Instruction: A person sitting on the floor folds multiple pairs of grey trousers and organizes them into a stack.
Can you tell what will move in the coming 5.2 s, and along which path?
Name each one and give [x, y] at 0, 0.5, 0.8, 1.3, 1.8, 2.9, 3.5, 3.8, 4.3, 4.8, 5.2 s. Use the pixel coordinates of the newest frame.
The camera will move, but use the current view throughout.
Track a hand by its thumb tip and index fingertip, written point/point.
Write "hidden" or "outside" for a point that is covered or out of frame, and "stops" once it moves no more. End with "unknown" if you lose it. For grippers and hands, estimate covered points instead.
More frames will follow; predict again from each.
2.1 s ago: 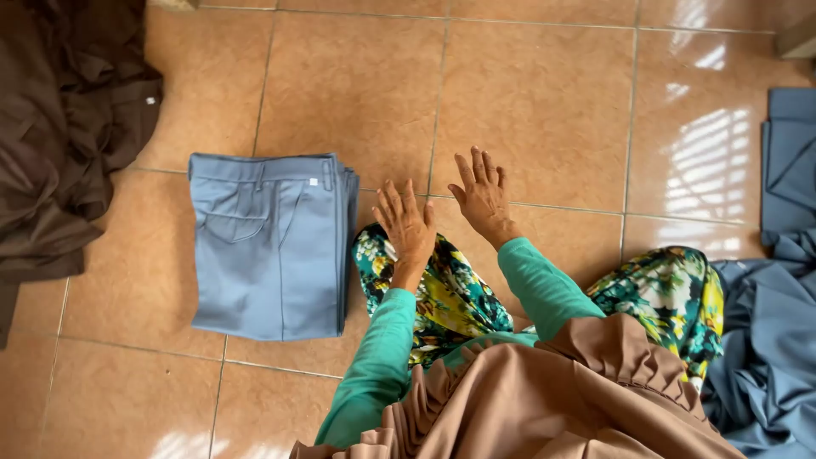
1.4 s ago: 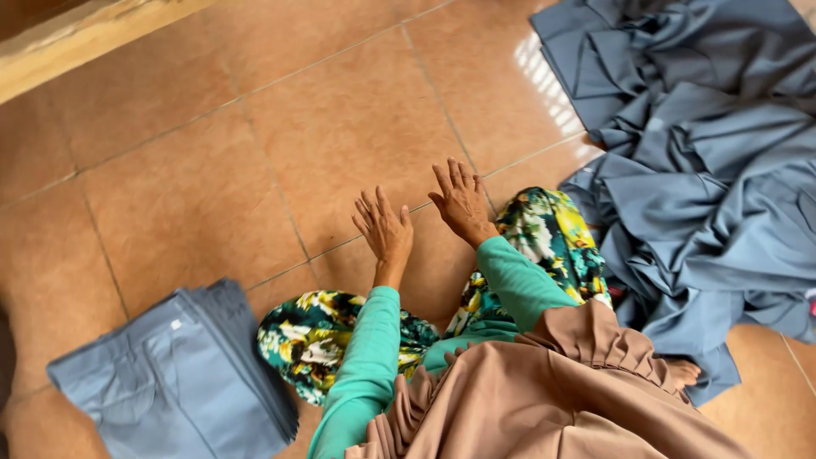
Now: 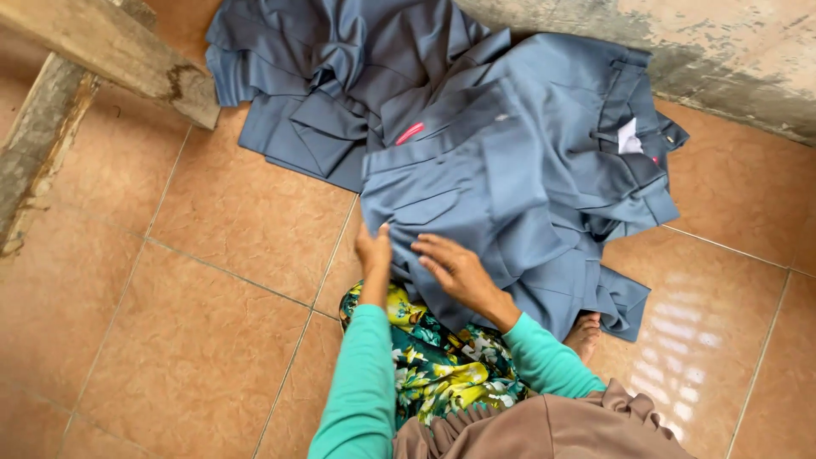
grey trousers: [465, 191] [395, 234] [382, 237] [360, 249] [308, 309] [239, 341] [178, 439] [187, 420] outside [193, 440] [187, 442]
left hand: [385, 225]/[370, 220] [341, 237]/[304, 216] [324, 227]/[330, 201] [303, 257]/[305, 245] [249, 287]/[239, 269] outside [192, 444]/[247, 419] [204, 453]/[232, 430] outside outside [265, 442]/[259, 432]
right hand: [420, 259]/[410, 245] [406, 186]/[412, 152] [381, 260]/[362, 239] [379, 192]/[368, 193] [272, 291]/[281, 287] [319, 332]/[320, 334] [253, 427]/[261, 425] [301, 351]/[305, 352] [235, 283]/[183, 298] [339, 319]/[325, 316] [328, 297]/[333, 271]

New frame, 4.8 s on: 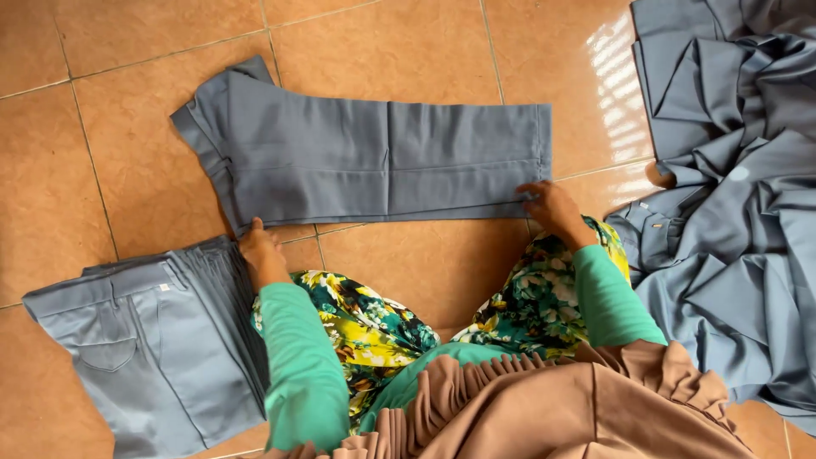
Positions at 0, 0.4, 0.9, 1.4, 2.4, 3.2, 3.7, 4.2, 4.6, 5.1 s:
grey trousers: [363, 156] [366, 153] [363, 150] [362, 156] [413, 145] [400, 136] [398, 135] [424, 159] [405, 175] [422, 174]
left hand: [259, 216]/[265, 226] [376, 215]/[380, 204] [359, 199]/[359, 198] [361, 218]/[360, 218] [454, 222]/[472, 190] [391, 151]/[398, 161] [405, 186]/[400, 166] [464, 253]/[469, 216] [475, 260]/[471, 258] [360, 221]/[342, 204]
right hand: [527, 206]/[517, 191] [528, 181]/[554, 169] [536, 160]/[544, 165] [527, 184]/[535, 184] [651, 138]/[654, 110] [464, 147]/[473, 115] [537, 165]/[548, 148] [475, 160]/[486, 124] [422, 214]/[426, 178] [469, 224]/[455, 190]

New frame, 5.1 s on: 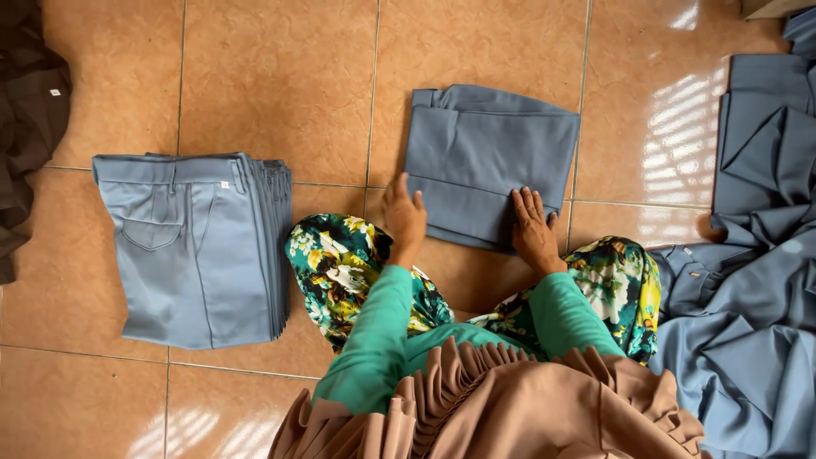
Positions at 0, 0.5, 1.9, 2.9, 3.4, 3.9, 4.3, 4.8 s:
grey trousers: [488, 166] [496, 178] [482, 161] [483, 163] [478, 165] [462, 197] [474, 196] [184, 187]
left hand: [416, 193]/[404, 172] [447, 220]/[426, 213] [486, 231]/[488, 216] [430, 165]/[415, 139] [493, 226]/[480, 236] [447, 249]/[439, 243] [431, 238]/[433, 222] [174, 298]/[163, 261]
right hand: [517, 227]/[514, 191] [492, 265]/[515, 215] [535, 224]/[560, 203] [501, 185]/[520, 162] [509, 227]/[549, 212] [526, 188]/[531, 190] [541, 155]/[546, 156] [238, 83]/[237, 41]

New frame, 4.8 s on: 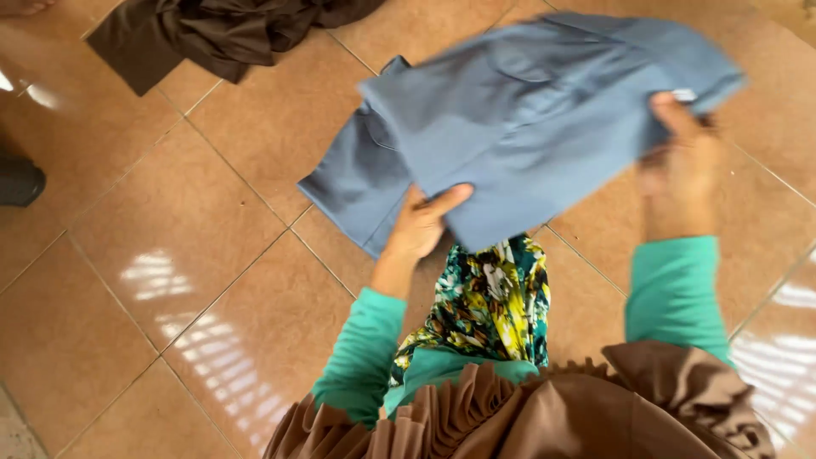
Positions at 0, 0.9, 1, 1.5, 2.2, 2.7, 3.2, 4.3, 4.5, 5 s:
grey trousers: [535, 128] [403, 167] stops
left hand: [468, 191]/[459, 160] [363, 242]/[338, 239] [344, 241]/[323, 237] [459, 199]/[449, 168] [546, 216]/[556, 185] [581, 260]/[591, 233] [690, 339]/[701, 311] outside outside outside/[735, 455]
right hand: [655, 96]/[676, 71] [483, 161]/[504, 146] [492, 162]/[513, 146] [465, 187]/[470, 154] [554, 211]/[570, 185] [599, 265]/[625, 244] [696, 349]/[742, 343] outside outside outside

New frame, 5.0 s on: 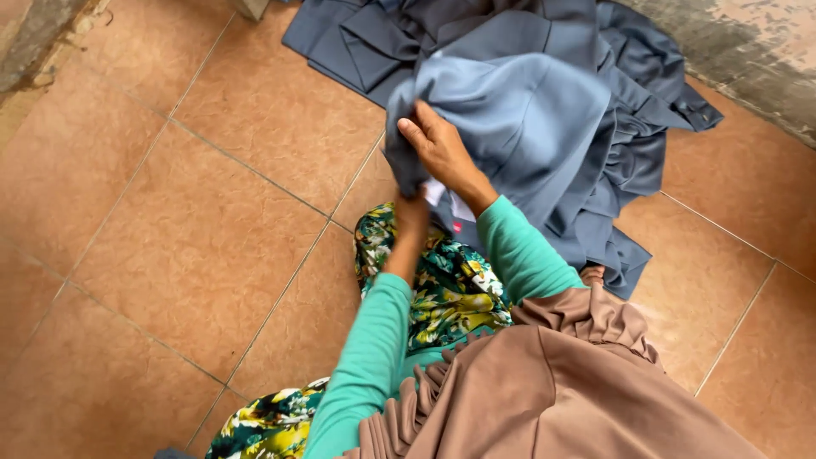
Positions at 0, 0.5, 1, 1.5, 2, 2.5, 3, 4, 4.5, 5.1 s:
grey trousers: [516, 128] [487, 116] [476, 111] [460, 122] [441, 128] [439, 130] [337, 197] [263, 260] [230, 282] [206, 303]
left hand: [423, 185]/[414, 181] [370, 200]/[371, 179] [439, 227]/[424, 176] [305, 161]/[307, 163] [302, 230]/[302, 229] [283, 222]/[266, 237] [190, 357]/[184, 375] [224, 335]/[263, 329] [156, 402]/[170, 377] [206, 409]/[211, 419]
right hand: [404, 123]/[405, 114] [488, 208]/[475, 197] outside/[496, 11] [375, 35]/[386, 28] [325, 216]/[323, 217] [343, 236]/[344, 236] [317, 275]/[320, 275] [264, 346]/[256, 345] [306, 285]/[279, 285] [345, 211]/[314, 208]

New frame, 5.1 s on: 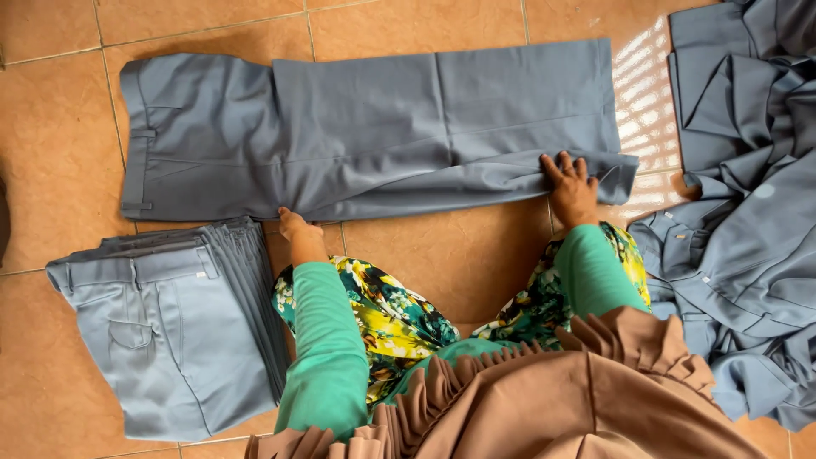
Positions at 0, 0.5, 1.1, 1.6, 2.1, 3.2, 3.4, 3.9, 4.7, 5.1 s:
grey trousers: [376, 134] [378, 132] [391, 122] [399, 155] [391, 152] [396, 151] [402, 130] [399, 147] [445, 146] [378, 146]
left hand: [292, 209]/[282, 217] [344, 195]/[330, 206] [323, 150]/[334, 155] [363, 214]/[368, 220] [403, 207]/[400, 215] [372, 194]/[367, 201] [343, 145]/[329, 146] [381, 193]/[358, 202] [528, 207]/[527, 195] [376, 169]/[372, 189]
right hand: [563, 183]/[541, 156] [609, 113]/[629, 100] [613, 81]/[630, 81] [621, 188]/[641, 172] [623, 179]/[641, 177] [660, 180]/[674, 173] [680, 112]/[707, 92] [628, 195]/[646, 185] [699, 100]/[701, 66] [466, 168]/[467, 146]

